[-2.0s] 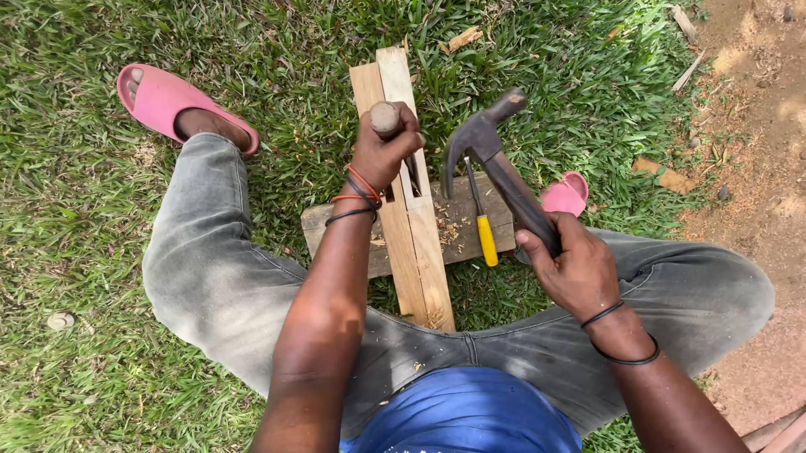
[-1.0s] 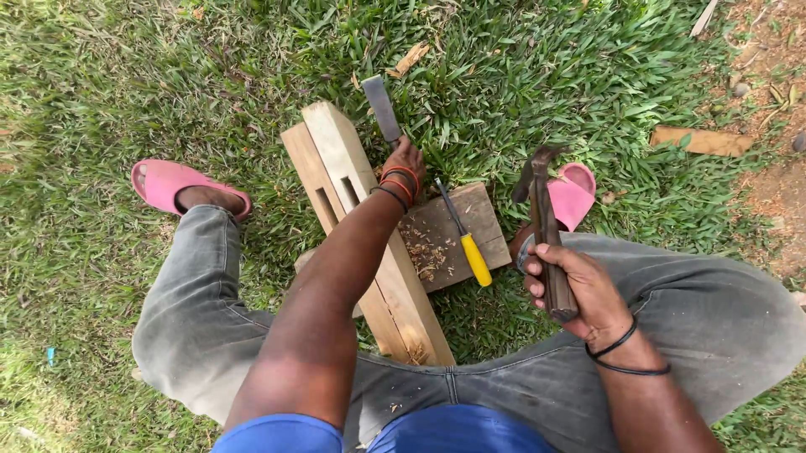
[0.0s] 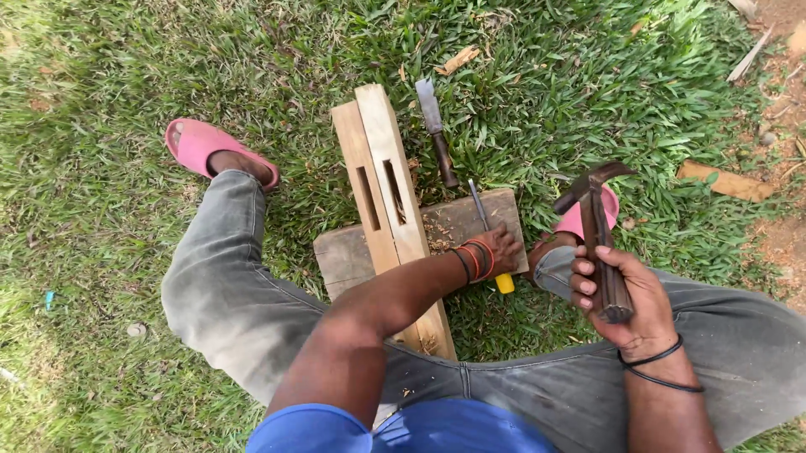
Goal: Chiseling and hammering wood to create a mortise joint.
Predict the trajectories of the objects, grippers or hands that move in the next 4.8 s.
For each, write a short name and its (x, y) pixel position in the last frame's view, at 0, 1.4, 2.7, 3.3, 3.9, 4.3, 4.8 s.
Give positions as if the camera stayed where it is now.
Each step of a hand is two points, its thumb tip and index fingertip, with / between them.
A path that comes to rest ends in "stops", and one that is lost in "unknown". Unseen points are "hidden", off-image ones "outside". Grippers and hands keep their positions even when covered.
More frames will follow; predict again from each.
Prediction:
claw hammer: (598, 232) (593, 193) (488, 206) (487, 229) (501, 242) (499, 216) (500, 206)
narrow chisel with yellow handle: (491, 242) (410, 134) hidden (430, 156) (428, 153) (432, 146) hidden
left hand: (500, 264)/(501, 263) (444, 153)/(446, 141) (471, 156)/(449, 160) (479, 159)/(459, 166) (476, 159)/(451, 163) (475, 155)/(454, 159) (468, 156)/(443, 156)
right hand: (606, 251)/(582, 253) (576, 265)/(603, 261) (517, 269)/(553, 251) (523, 287)/(558, 259) (534, 292)/(564, 257) (527, 284)/(556, 253) (524, 275)/(555, 245)

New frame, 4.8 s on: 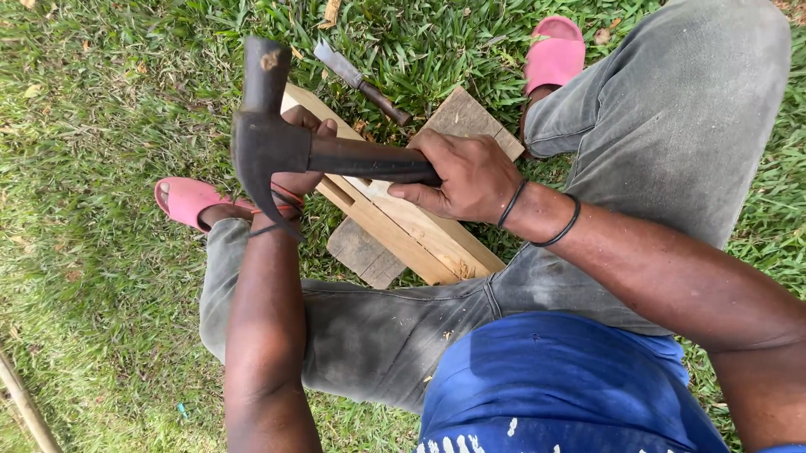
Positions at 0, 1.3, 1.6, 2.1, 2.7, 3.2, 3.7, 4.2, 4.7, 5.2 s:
claw hammer: (330, 155) (339, 161) (349, 150) (341, 148) (332, 160) (326, 151) (343, 127) (335, 147) (333, 151) (334, 154)
left hand: (335, 124)/(316, 140) (330, 113)/(318, 127) (333, 119)/(321, 131) (330, 115)/(316, 122) (332, 108)/(317, 125) (321, 116)/(307, 122) (292, 123)/(261, 87) (322, 117)/(310, 117) stops
right hand: (395, 195)/(415, 149) (400, 193)/(421, 151) (404, 188)/(425, 153) (400, 187)/(426, 156) (396, 196)/(413, 148) (387, 192)/(409, 151) (402, 182)/(422, 139) (399, 186)/(431, 153) stops

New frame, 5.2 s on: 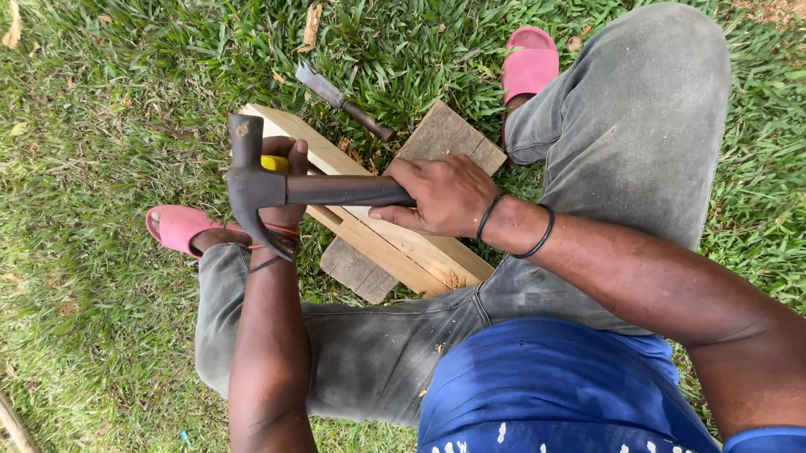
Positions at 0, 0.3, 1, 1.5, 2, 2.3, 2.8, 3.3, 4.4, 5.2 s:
claw hammer: (311, 189) (320, 189) (305, 203) (322, 168) (311, 205) (325, 195) (316, 213) (322, 179) (327, 208) (321, 200)
narrow chisel with yellow handle: (275, 164) (285, 163) (284, 171) (260, 186) (282, 183) (287, 177) (281, 186) (272, 198) (286, 184) (273, 194)
left hand: (303, 148)/(292, 149) (313, 147)/(304, 148) (315, 153)/(304, 153) (299, 170)/(290, 162) (309, 161)/(302, 176) (317, 162)/(306, 173) (309, 158)/(299, 173) (302, 168)/(296, 170) (310, 153)/(300, 171) (268, 180)/(252, 169)
right hand: (376, 217)/(403, 181) (380, 213)/(408, 182) (371, 226)/(399, 189) (378, 205)/(403, 174) (377, 229)/(397, 189) (387, 220)/(402, 182) (383, 229)/(398, 188) (384, 208)/(415, 178) (392, 224)/(411, 181) (387, 225)/(402, 185)

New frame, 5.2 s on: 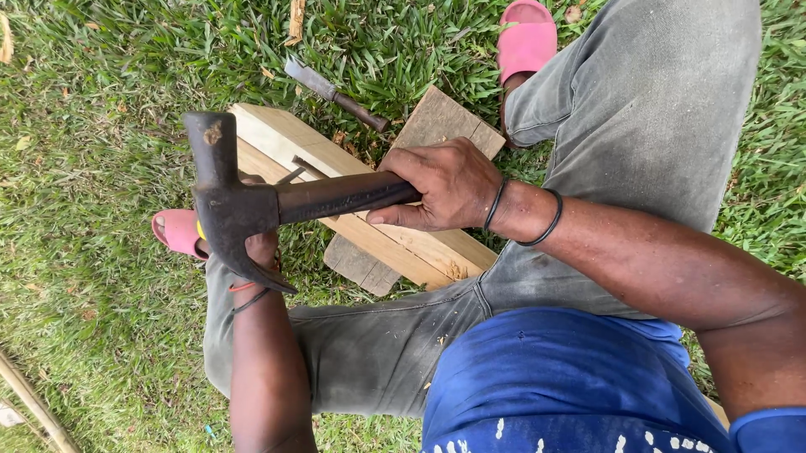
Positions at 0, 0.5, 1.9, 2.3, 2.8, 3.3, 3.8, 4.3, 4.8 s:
claw hammer: (302, 201) (300, 210) (310, 179) (312, 175) (322, 187) (325, 190) (311, 163) (307, 198) (306, 219)
narrow chisel with yellow handle: (258, 195) (256, 186) hidden hidden (279, 167) (269, 173) (258, 179) (262, 170) (269, 174)
left hand: (250, 181)/(233, 170) (279, 157)/(264, 184) (288, 137)/(279, 151) (291, 138)/(283, 150) (298, 142)/(291, 158) (306, 153)/(294, 167) (279, 158)/(255, 144) (289, 144)/(276, 161) (295, 143)/(289, 163)
right hand: (374, 223)/(388, 179) (373, 228)/(389, 181) (377, 206)/(390, 163) (379, 201)/(394, 160) (380, 205)/(405, 166) (382, 210)/(404, 173) (375, 202)/(408, 166) (375, 219)/(394, 176) (376, 227)/(389, 174)

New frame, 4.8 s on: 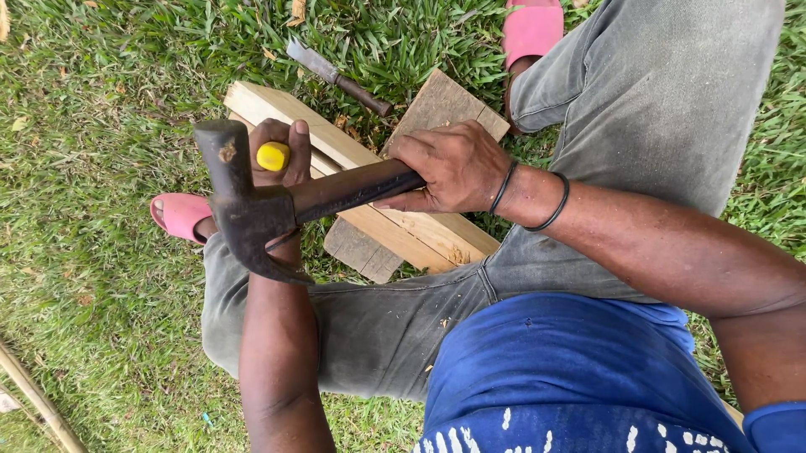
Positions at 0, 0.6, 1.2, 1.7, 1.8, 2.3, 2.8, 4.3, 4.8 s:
claw hammer: (312, 199) (327, 169) (312, 169) (321, 182) (328, 165) (326, 158) (328, 165) (330, 150) (312, 175)
narrow chisel with yellow handle: (273, 156) (282, 148) (273, 151) (276, 150) (286, 145) hidden hidden (258, 184) hidden
left hand: (301, 125)/(294, 146) (301, 124)/(292, 140) (300, 128)/(292, 144) (298, 117)/(291, 141) (306, 120)/(296, 135) (304, 119)/(295, 134) (304, 125)/(294, 127) (288, 167)/(270, 172) (299, 142)/(292, 155)
right hand: (383, 210)/(398, 156) (383, 189)/(414, 157) (381, 193)/(407, 155) (382, 199)/(400, 157) (386, 188)/(414, 156) (385, 182)/(415, 154) (383, 191)/(411, 161) (382, 196)/(405, 163) (374, 203)/(398, 171)

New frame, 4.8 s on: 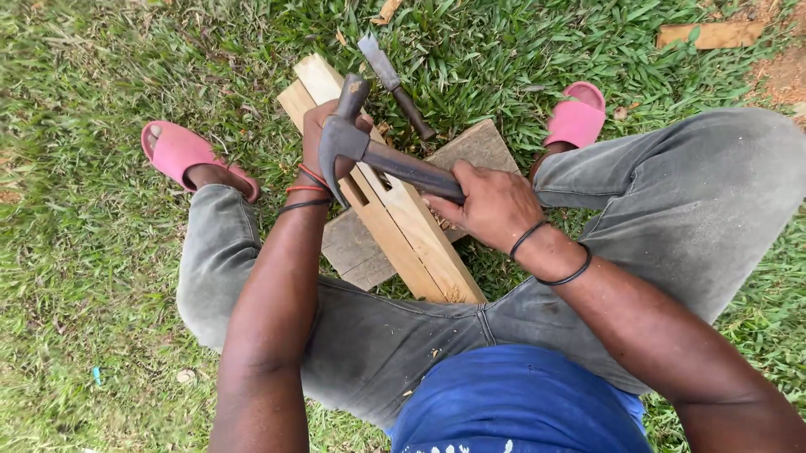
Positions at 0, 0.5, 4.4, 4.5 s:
claw hammer: (382, 157) (385, 157) (330, 175) (330, 184)
right hand: (426, 206)/(460, 188) (425, 205)/(457, 190) (379, 223)/(401, 190) (364, 235)/(389, 196)

